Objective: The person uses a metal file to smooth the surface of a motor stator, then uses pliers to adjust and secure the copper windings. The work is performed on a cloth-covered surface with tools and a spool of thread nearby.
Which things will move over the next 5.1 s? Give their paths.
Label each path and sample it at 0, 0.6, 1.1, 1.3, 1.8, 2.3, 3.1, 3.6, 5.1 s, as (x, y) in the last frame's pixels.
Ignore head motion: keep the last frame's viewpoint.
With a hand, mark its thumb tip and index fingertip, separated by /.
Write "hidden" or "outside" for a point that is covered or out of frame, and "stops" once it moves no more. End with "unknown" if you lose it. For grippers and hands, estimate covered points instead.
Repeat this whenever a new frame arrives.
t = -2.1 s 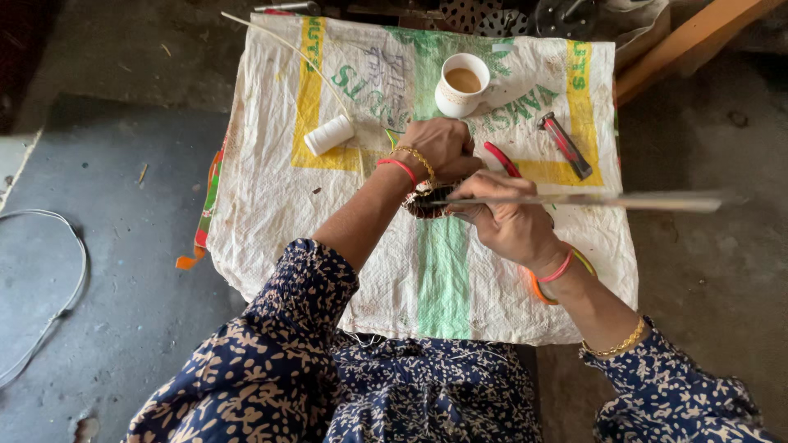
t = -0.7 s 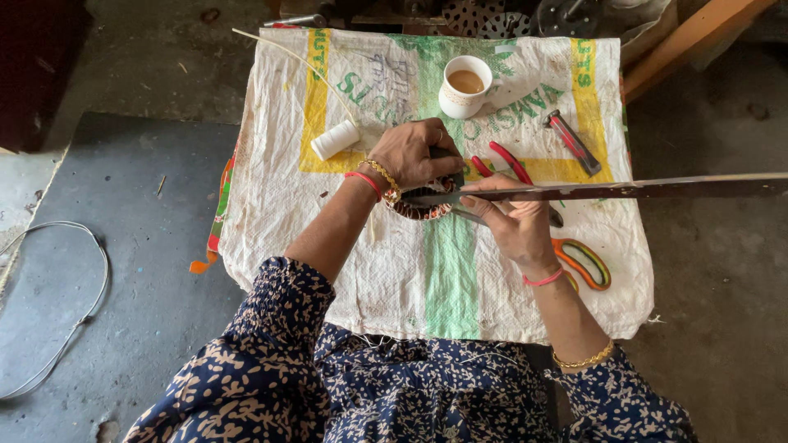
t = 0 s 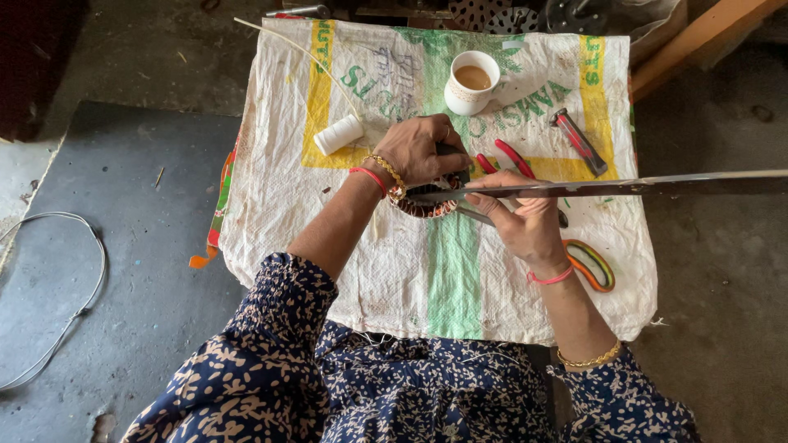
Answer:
copper-wound motor stator: (430, 186) (429, 186) (432, 189) (431, 186) (440, 186) (449, 184) (448, 187) (449, 186) (435, 182)
long flat metal file: (603, 187) (600, 179) (589, 177) (588, 209) (630, 190) (625, 151) (605, 106) (605, 181) (624, 154)
left hand: (466, 164)/(456, 157) (464, 164)/(457, 158) (466, 162)/(457, 158) (465, 156)/(455, 152) (479, 162)/(463, 158) (482, 158)/(463, 156) (475, 139)/(470, 133) (486, 155)/(471, 135) (473, 169)/(454, 145)
right hand: (471, 197)/(473, 190) (467, 198)/(469, 190) (461, 195)/(466, 191) (459, 201)/(462, 196) (505, 190)/(506, 179) (484, 187)/(483, 181) (470, 184)/(471, 181) (491, 194)/(469, 190) (467, 189)/(471, 180)

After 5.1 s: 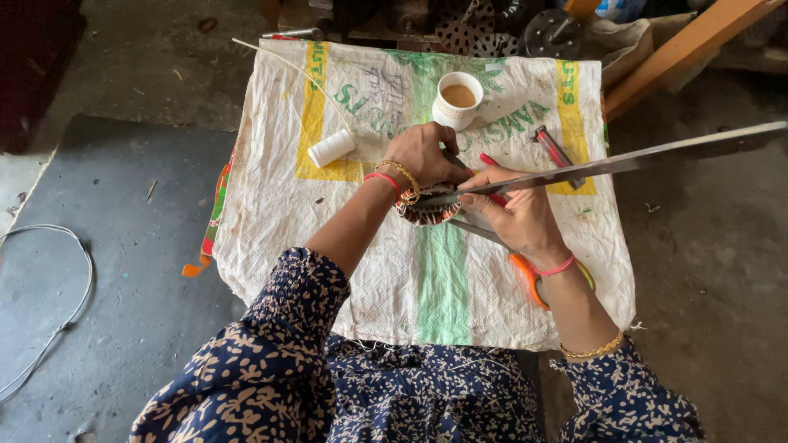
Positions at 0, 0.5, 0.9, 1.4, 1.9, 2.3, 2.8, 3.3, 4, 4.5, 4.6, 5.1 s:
long flat metal file: (603, 166) (598, 154) (596, 155) (593, 155) (587, 147) (594, 186) (581, 173) (590, 159) (581, 165) (582, 192) (581, 212) (554, 220)
right hand: (461, 198)/(465, 190) (472, 194)/(473, 188) (469, 193)/(470, 188) (472, 190)/(474, 185) (466, 192)/(467, 186) (459, 205)/(459, 199) (457, 200)/(456, 196) (468, 193)/(471, 187) (462, 201)/(459, 196) (455, 208)/(453, 202) (461, 209)/(455, 205) (468, 209)/(448, 206)

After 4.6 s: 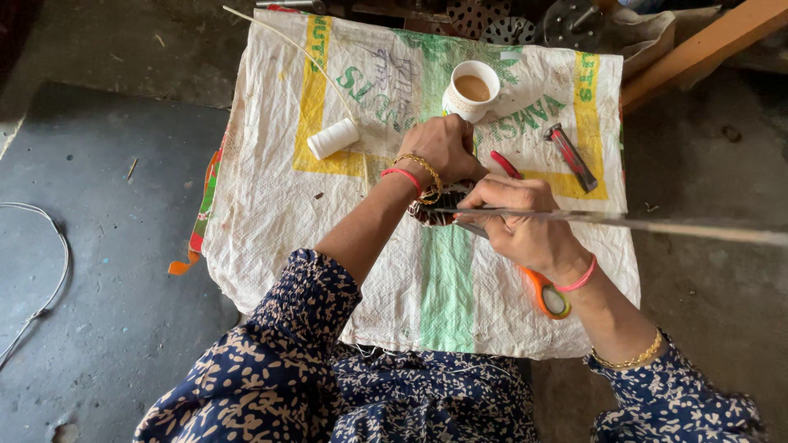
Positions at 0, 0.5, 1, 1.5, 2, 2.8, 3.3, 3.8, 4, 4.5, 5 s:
long flat metal file: (603, 220) (574, 227) (642, 190) (621, 252) (567, 291) (522, 320) (528, 305) (560, 318) (593, 311) (588, 312) (504, 325)
right hand: (475, 211)/(470, 207) (483, 211)/(463, 208) (509, 192)/(513, 181) (490, 203)/(497, 199) (474, 206)/(479, 206) (473, 202)/(456, 229) (486, 205)/(467, 232) (502, 217)/(475, 238) (518, 208)/(485, 229) (501, 204)/(472, 226) (468, 226)/(453, 246)

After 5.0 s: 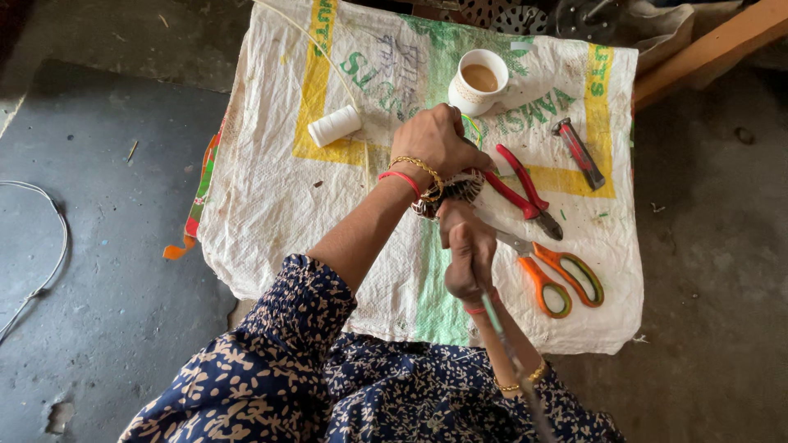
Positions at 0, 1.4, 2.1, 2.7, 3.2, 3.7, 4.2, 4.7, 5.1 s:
long flat metal file: (499, 330) (594, 304) (555, 318) (554, 314) (591, 328) (622, 304) (602, 293) (610, 286) (595, 312)
left hand: (489, 167)/(455, 146) (478, 162)/(448, 142) (480, 162)/(447, 141) (477, 159)/(443, 139) (484, 168)/(450, 141) (498, 167)/(460, 131) (498, 164)/(460, 125) stops
right hand: (465, 226)/(450, 245) (516, 190)/(487, 217) (486, 195)/(463, 221) (478, 189)/(460, 220) (509, 215)/(479, 241) (544, 197)/(502, 216) (516, 187)/(482, 208) (502, 182)/(479, 212) (503, 198)/(476, 220)

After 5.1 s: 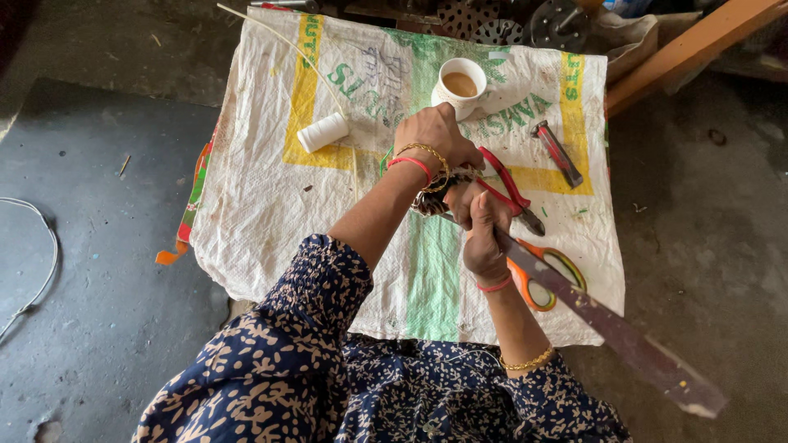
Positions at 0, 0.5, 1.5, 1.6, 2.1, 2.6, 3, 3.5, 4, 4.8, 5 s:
copper-wound motor stator: (442, 183) (443, 184) (443, 185) (443, 184) (446, 186) (433, 183) (427, 191) (426, 194) (434, 185) (425, 179) (424, 177)
long flat metal file: (576, 300) (606, 266) (622, 261) (621, 258) (587, 318) (626, 299) (625, 296) (584, 294) (567, 292) (570, 274) (569, 275)
left hand: (481, 165)/(445, 129) (480, 165)/(443, 129) (479, 165)/(445, 129) (479, 166)/(444, 130) (484, 170)/(449, 133) (471, 152)/(437, 116) (460, 184)/(420, 146) (426, 225)/(415, 150) (457, 198)/(451, 153) (464, 148)/(436, 145) (463, 146)/(434, 146)
right hand: (486, 195)/(462, 218) (516, 188)/(487, 213) (527, 184)/(496, 209) (523, 180)/(494, 208) (494, 200)/(476, 230) (560, 214)/(517, 227) (576, 227)/(529, 229) (511, 219)/(502, 221) (498, 223)/(494, 222) (487, 191)/(459, 201) (485, 191)/(459, 205)

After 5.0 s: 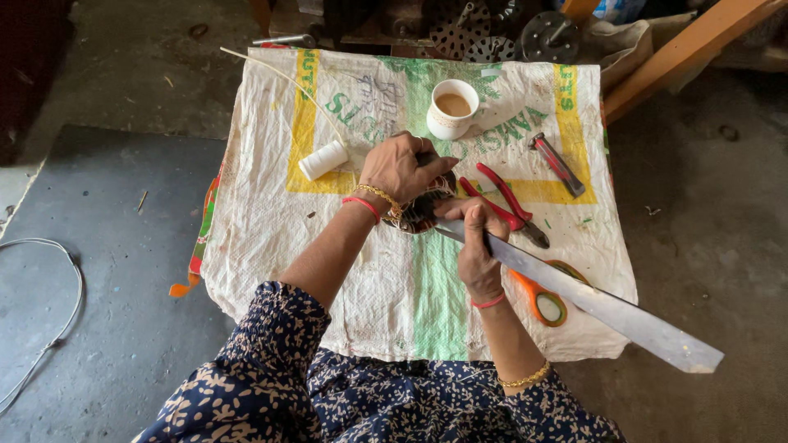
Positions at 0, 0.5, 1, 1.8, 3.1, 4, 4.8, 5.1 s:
long flat metal file: (568, 287) (562, 285) (559, 286) (587, 184) (570, 148) (577, 155) (574, 156) (569, 153)
left hand: (454, 164)/(427, 164) (448, 160)/(425, 166) (448, 160)/(422, 164) (444, 166)/(422, 167) (447, 186)/(432, 175) stops
right hand: (476, 207)/(453, 222) (468, 199)/(450, 222) (467, 198)/(442, 215) (459, 168)/(463, 188) (449, 206)/(450, 202) stops

